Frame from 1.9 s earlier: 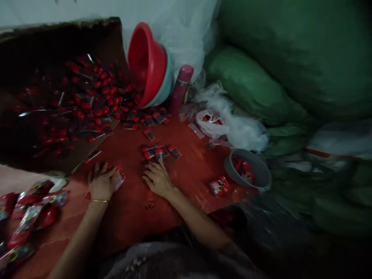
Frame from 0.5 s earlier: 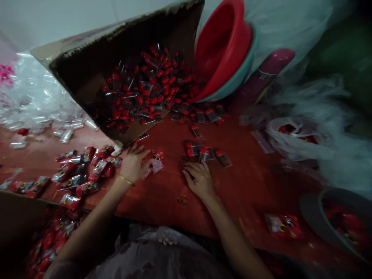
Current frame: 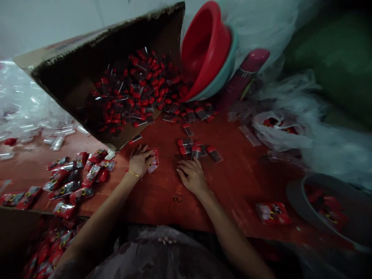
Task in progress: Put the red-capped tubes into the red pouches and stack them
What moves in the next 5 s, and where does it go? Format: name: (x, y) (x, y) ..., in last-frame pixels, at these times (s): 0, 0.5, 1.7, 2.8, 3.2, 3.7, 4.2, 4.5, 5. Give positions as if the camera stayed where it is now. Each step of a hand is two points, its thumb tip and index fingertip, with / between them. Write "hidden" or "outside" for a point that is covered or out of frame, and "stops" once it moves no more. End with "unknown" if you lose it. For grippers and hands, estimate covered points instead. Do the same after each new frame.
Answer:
red printed pouch: (153, 160) (155, 157) (171, 161) (169, 165) (169, 160) (167, 159) (172, 158) (169, 159) (166, 160)
red-capped clear tube: hidden hidden hidden (184, 181) (183, 174) (180, 172) (180, 171) (179, 171) (176, 173)
left hand: (153, 158)/(154, 153) (154, 151)/(156, 151) (173, 163)/(173, 160) (170, 160)/(170, 160) (177, 167)/(174, 165) (178, 168)/(179, 166) (182, 166)/(184, 165) (177, 167)/(183, 167) (177, 165)/(181, 165)
right hand: (179, 169)/(176, 168) (178, 168)/(176, 166) (179, 164)/(175, 169) (186, 187)/(184, 189) (181, 178)/(182, 184) (176, 176)/(176, 180) unknown

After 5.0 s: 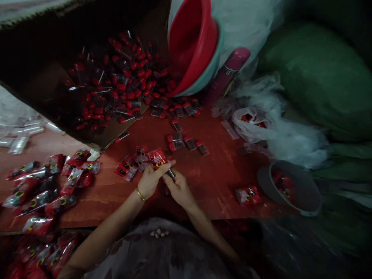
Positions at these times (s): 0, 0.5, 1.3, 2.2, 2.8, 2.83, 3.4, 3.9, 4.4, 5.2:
red-capped clear tube: (169, 170) (160, 168) hidden hidden hidden hidden hidden hidden hidden hidden
red printed pouch: hidden hidden (143, 161) (160, 160) (147, 162) (147, 162) (149, 162) (156, 163) (160, 169) (161, 156)
red-capped clear tube: hidden hidden (176, 164) (177, 162) (177, 161) (177, 161) (174, 166) (174, 182) (170, 179) (168, 168)
left hand: (170, 164)/(173, 163) (163, 165)/(169, 165) (144, 154)/(143, 147) (161, 160)/(158, 160) (152, 164)/(149, 162) (151, 162)/(149, 161) (151, 158)/(149, 160) (158, 158)/(156, 162) (161, 162)/(161, 166) (165, 163)/(164, 162)
right hand: (163, 174)/(162, 175) (159, 173)/(161, 180) (174, 168)/(175, 158) (164, 159)/(162, 168) (163, 168)/(158, 167) (167, 167)/(162, 164) (175, 171)/(175, 161) (181, 179)/(175, 185) (175, 175)/(172, 183) (174, 167)/(169, 168)

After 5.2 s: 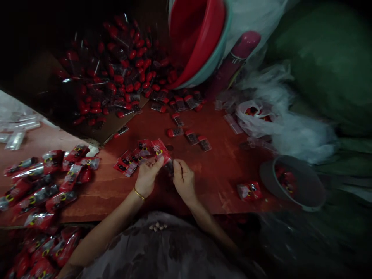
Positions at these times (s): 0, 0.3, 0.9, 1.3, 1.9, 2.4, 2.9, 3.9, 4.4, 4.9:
red printed pouch: (161, 151) (161, 151) (163, 149) (162, 152) (154, 148) (165, 175) (151, 167) (154, 162) stops
red-capped clear tube: (169, 164) (168, 166) (171, 166) (170, 166) (175, 164) (178, 161) (177, 165) (176, 172) (175, 174) (171, 174)
left hand: (166, 159)/(164, 158) (168, 162)/(165, 160) (167, 161)/(169, 160) (168, 158)/(169, 163) (152, 143)/(149, 150) (164, 174)/(163, 172) (151, 164)/(149, 165) (153, 159)/(152, 160) (155, 160)/(153, 159) (159, 162)/(153, 159)
right hand: (175, 163)/(169, 164) (176, 165)/(170, 164) (178, 163)/(172, 166) (177, 162)/(171, 166) (181, 163)/(177, 164) (171, 171)/(168, 172) (175, 168)/(162, 162) (176, 179)/(177, 174) (174, 182)/(176, 174) (171, 181)/(173, 174)

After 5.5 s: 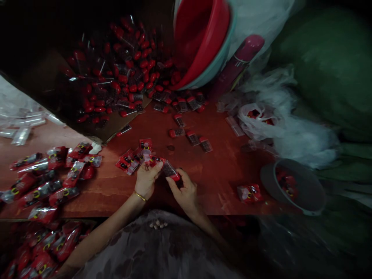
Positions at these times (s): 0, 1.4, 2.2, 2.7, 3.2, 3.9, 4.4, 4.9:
red printed pouch: (152, 161) (155, 164) (137, 169) hidden hidden hidden hidden hidden
red-capped clear tube: (170, 170) (160, 168) (138, 172) hidden hidden hidden hidden hidden
pile of filled red pouches: (50, 180) (50, 180) (50, 180) (50, 180) (49, 185) (47, 191) (17, 262) hidden
left hand: (164, 163)/(156, 161) (160, 167)/(165, 172) (142, 176)/(146, 180) (68, 193)/(66, 207) unknown
right hand: (169, 178)/(172, 170) (164, 172)/(161, 167) (145, 179)/(144, 178) (143, 179)/(140, 179) (99, 194)/(99, 171) (57, 210)/(58, 166) outside/(16, 271) (164, 135)/(169, 128)

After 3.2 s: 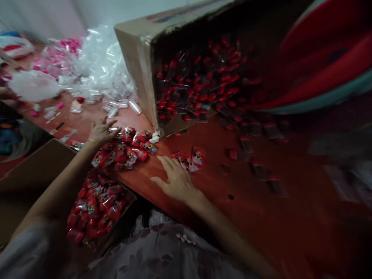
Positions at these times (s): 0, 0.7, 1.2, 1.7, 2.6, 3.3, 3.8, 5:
pile of filled red pouches: (121, 150) (116, 154) (92, 193) hidden hidden hidden hidden (109, 191)
bunch of red-capped tubes: hidden hidden hidden (213, 90) (217, 86) (253, 144) (263, 152) (275, 175)
right hand: (154, 177)/(158, 157) (118, 172)/(128, 140) (91, 211)/(85, 198) (229, 151)/(236, 145) (219, 80)/(238, 64) (243, 121)/(240, 112) (229, 106)/(237, 94) (220, 176)/(217, 165)

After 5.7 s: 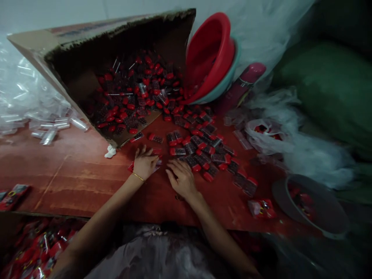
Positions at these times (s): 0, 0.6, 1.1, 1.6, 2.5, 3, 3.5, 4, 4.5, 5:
red printed pouch: (156, 162) (164, 156) (166, 167) (165, 167) (165, 167) (167, 165) (173, 170) (173, 166) (167, 166) (161, 164)
red-capped clear tube: hidden hidden hidden hidden (183, 175) (190, 175) (185, 186) (184, 178) (181, 176) (178, 176)
left hand: (158, 159)/(160, 157) (167, 162)/(168, 163) (169, 173)/(168, 181) (168, 168)/(164, 169) (164, 163)/(160, 168) (166, 164)/(163, 169) (171, 168)/(169, 173) (180, 171)/(177, 172) (176, 170)/(178, 174) (176, 168)/(177, 168)
right hand: (168, 170)/(165, 165) (172, 165)/(169, 167) (172, 175)/(172, 186) (175, 168)/(171, 168) (179, 177)/(189, 168) (191, 179)/(190, 172) (189, 186)/(184, 188) (187, 179)/(182, 180) (181, 180)/(178, 178) (177, 181)/(175, 178)

